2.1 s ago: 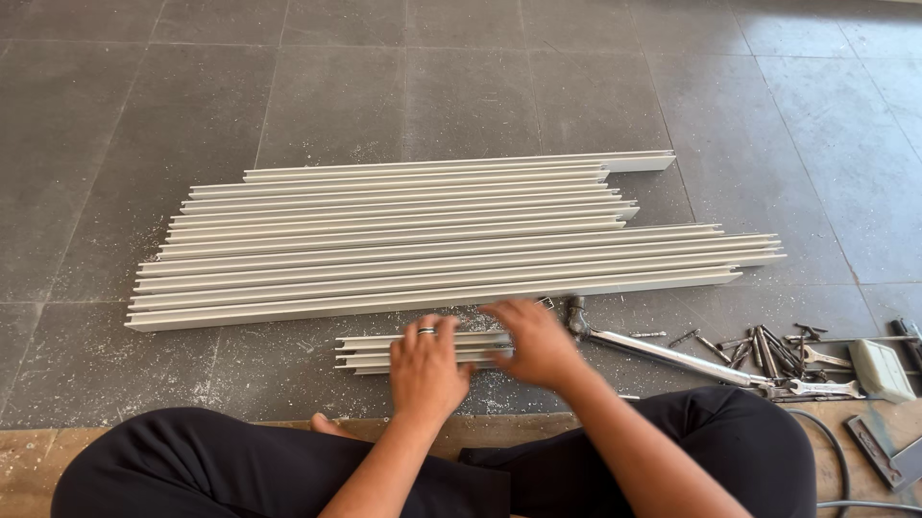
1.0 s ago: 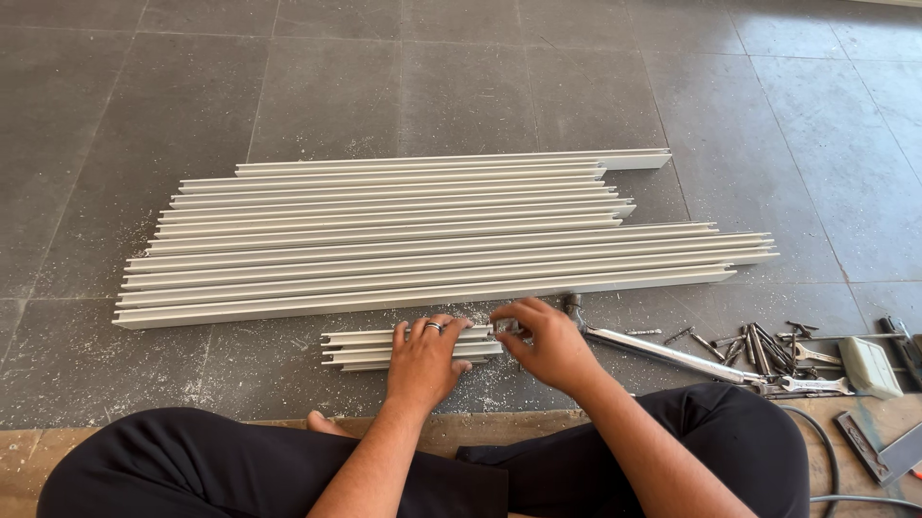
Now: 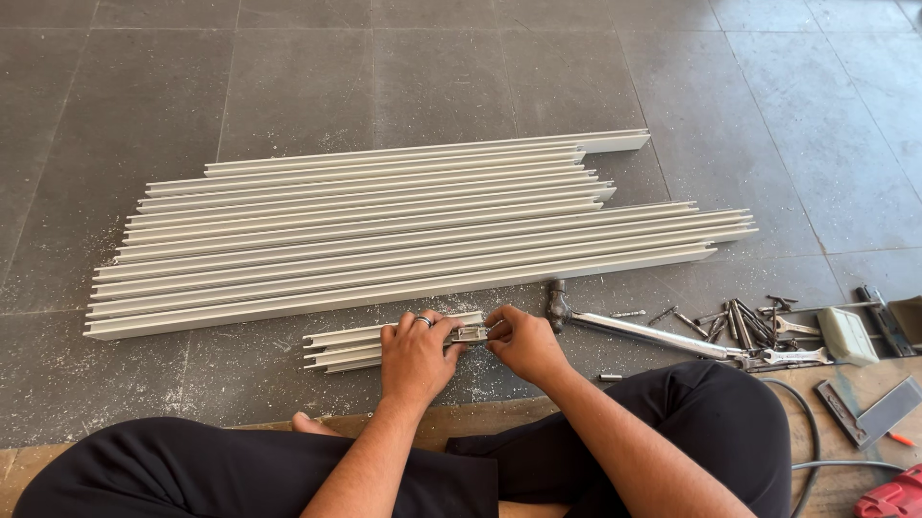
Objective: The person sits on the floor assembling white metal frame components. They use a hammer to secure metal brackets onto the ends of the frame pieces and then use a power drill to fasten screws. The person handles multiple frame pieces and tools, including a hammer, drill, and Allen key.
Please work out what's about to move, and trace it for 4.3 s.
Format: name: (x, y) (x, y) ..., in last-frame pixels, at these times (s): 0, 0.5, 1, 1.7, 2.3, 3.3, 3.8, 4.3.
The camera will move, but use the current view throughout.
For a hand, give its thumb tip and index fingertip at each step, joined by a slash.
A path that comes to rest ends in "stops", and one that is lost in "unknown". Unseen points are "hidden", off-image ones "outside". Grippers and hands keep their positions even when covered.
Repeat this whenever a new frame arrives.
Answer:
ball-peen hammer with chrome handle: (634, 329) (634, 329) (634, 329) (586, 304) (583, 314) (589, 305) stops
short white frame piece: (396, 353) (411, 348) (412, 344) (396, 340) (390, 343) (406, 337) stops
small metal bracket: (471, 334) (472, 334) (471, 335) (472, 334) (472, 336) (463, 317) stops
left hand: (461, 352)/(457, 327) (464, 354)/(459, 329) (468, 355)/(461, 329) (469, 350)/(464, 326) (467, 354)/(464, 331) (458, 329)/(446, 310) (457, 332)/(452, 309) (462, 331)/(457, 307)
right hand: (490, 346)/(491, 326) (488, 343)/(487, 322) (545, 299)/(539, 284) (541, 299)/(549, 281) (522, 311)/(528, 291) (488, 326)/(482, 302) stops

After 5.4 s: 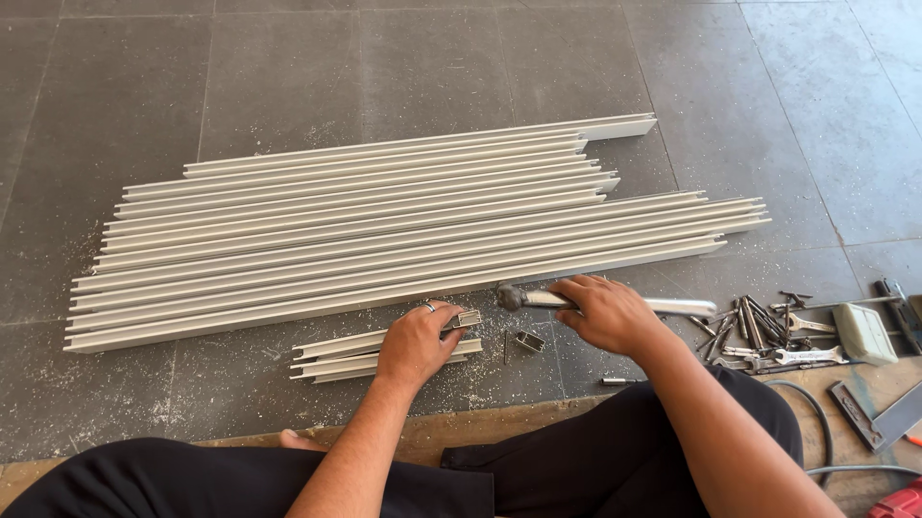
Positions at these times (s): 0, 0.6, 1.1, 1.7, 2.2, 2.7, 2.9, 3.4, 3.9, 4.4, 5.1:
ball-peen hammer with chrome handle: (598, 302) (578, 308) (610, 304) (600, 302) stops
short white frame piece: (385, 363) (385, 363) (385, 363) (385, 363) (385, 363) (391, 445) (398, 431) (419, 433) (417, 420) (422, 434) (422, 423)
short white frame piece: (385, 337) (385, 342) (385, 341) (386, 349) (393, 351) (391, 353) (390, 356) (399, 353) (396, 348) (396, 356) (387, 345)
small metal bracket: (465, 319) (464, 322) (462, 314) (470, 321) (498, 289) (507, 294) (504, 297) stops
left hand: (464, 334)/(458, 312) (461, 336)/(458, 316) (466, 328)/(454, 309) (469, 334)/(456, 318) (465, 351)/(461, 308) (430, 401)/(441, 328) (417, 361)/(424, 327) (441, 366)/(434, 331) (416, 342)/(416, 329) (436, 354)/(424, 326) (434, 363)/(427, 342)
right hand: (554, 313)/(556, 293) (525, 310)/(535, 289) (554, 326)/(559, 301) (478, 336)/(473, 303) (506, 307)/(508, 285) (513, 305)/(517, 285) (511, 307)/(515, 287) (505, 311)/(509, 292) stops

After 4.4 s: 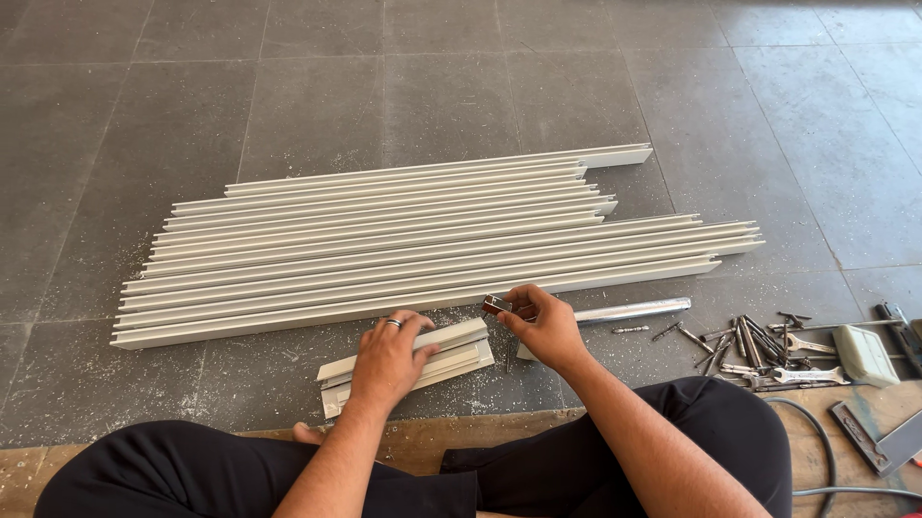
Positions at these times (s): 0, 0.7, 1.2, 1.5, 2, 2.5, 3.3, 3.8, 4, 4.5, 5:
short white frame piece: (408, 377) (408, 375) (400, 371) (405, 371) (326, 338) (345, 312) (346, 317) (334, 339) (344, 358) (402, 388) (415, 365)
short white frame piece: (402, 353) (395, 343) (389, 348) (395, 349) (311, 311) (336, 296) (330, 299) (325, 325) (341, 343) (388, 365) (377, 329)
small metal bracket: (498, 307) (499, 304) (497, 302) (496, 302) (492, 322) (483, 264) (495, 235) hidden hidden hidden hidden
left hand: (440, 353)/(429, 327) (438, 362)/(432, 343) (427, 389)/(410, 338) (430, 382)/(426, 324) (353, 344)/(339, 264) (379, 326)/(356, 248) (367, 335)/(342, 261) (367, 363)/(359, 274) (384, 384)/(377, 303) (396, 352)/(419, 321) (376, 326)/(392, 313)
right hand: (502, 317)/(506, 302) (501, 314)/(507, 300) (500, 312)/(507, 299) (499, 313)/(505, 299) (494, 337)/(486, 325) (480, 268)/(474, 257) (501, 241)/(481, 222) (444, 315)/(447, 276) (434, 353)/(430, 309) (491, 384)/(492, 345) (481, 377)/(491, 343)

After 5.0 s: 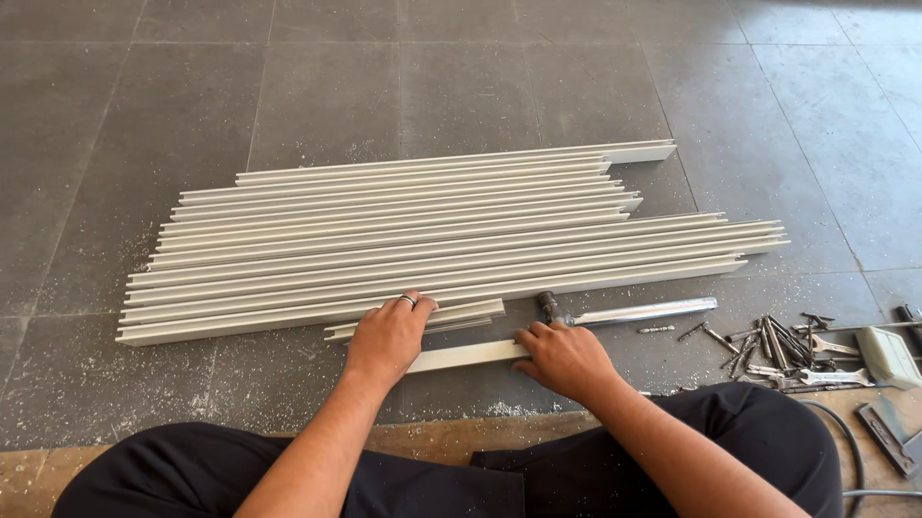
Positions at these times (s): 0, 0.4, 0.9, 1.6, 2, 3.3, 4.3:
short white frame piece: (458, 355) (448, 359) (448, 359) (448, 359) (448, 359) (434, 384) (435, 349)
short white frame piece: (415, 321) (420, 276) (450, 337) (440, 328) (439, 290) (441, 330) (434, 331)
left hand: (414, 318)/(428, 305) (404, 280)/(411, 259) (407, 348)/(405, 346) (446, 335)/(436, 307) (422, 294)/(415, 282) (452, 404)/(431, 356) (428, 370)/(438, 317)
right hand: (515, 369)/(524, 336) (489, 338)/(496, 283) (514, 341)/(508, 312) (504, 324)/(495, 297) (486, 331)/(539, 262) (496, 326)/(494, 312) (486, 357)/(485, 309)

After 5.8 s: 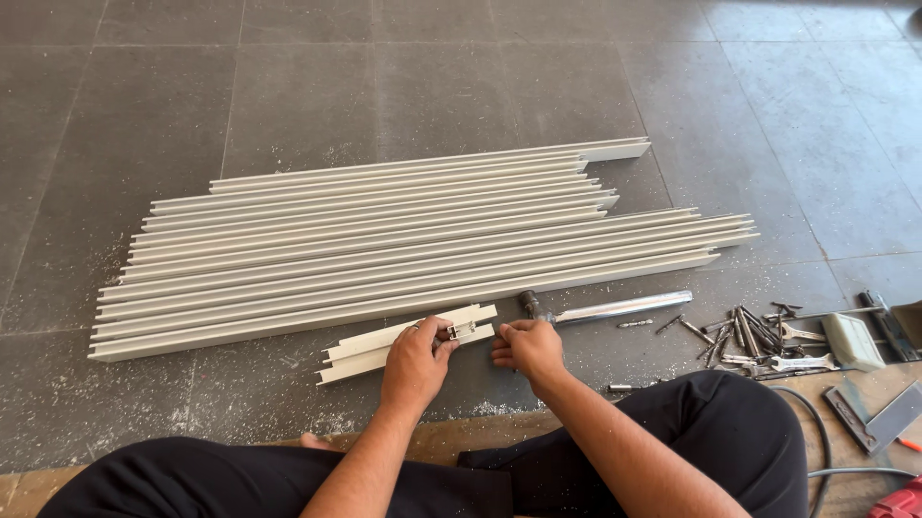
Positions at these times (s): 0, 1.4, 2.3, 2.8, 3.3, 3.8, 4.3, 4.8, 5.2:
small metal bracket: (460, 331) (474, 331) (479, 329) stops
left hand: (457, 342)/(448, 330) (475, 347)/(462, 325) (486, 345)/(473, 323) stops
right hand: (501, 323)/(497, 330) (557, 285)/(558, 284) (512, 319)/(506, 313) (499, 325)/(499, 326) (508, 327)/(510, 325) (501, 334)/(501, 330) (520, 324)/(512, 319) (554, 291)/(550, 275) (591, 324)/(576, 306)

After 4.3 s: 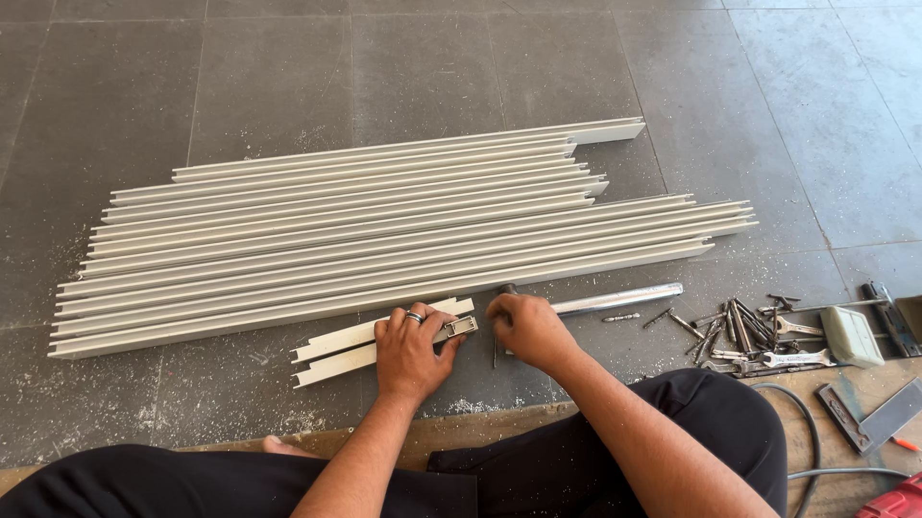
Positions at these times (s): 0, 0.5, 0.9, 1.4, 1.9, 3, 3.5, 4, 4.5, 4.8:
ball-peen hammer with chrome handle: (588, 302) (588, 302) (593, 301) (600, 299) (580, 294) (545, 309) (549, 300) (569, 299) stops
small metal bracket: (460, 327) (462, 326) (462, 326) (462, 326) (461, 326) (461, 328) (461, 325) (460, 319) (453, 306) (454, 305)
left hand: (461, 343)/(449, 325) (465, 340)/(451, 319) (465, 340)/(452, 321) (466, 342)/(453, 322) (466, 342)/(452, 323) (465, 342)/(454, 322) (465, 340)/(453, 321) (464, 333)/(448, 310) (457, 321)/(446, 302) (457, 320)/(446, 302)
right hand: (503, 320)/(495, 315) (539, 286)/(535, 269) (577, 320)/(563, 300) (575, 318)/(568, 293) (549, 303)/(548, 277) (519, 322)/(537, 306) (518, 305)/(543, 299) (520, 298)/(543, 293) (516, 290)/(540, 283) (516, 291)/(540, 284)

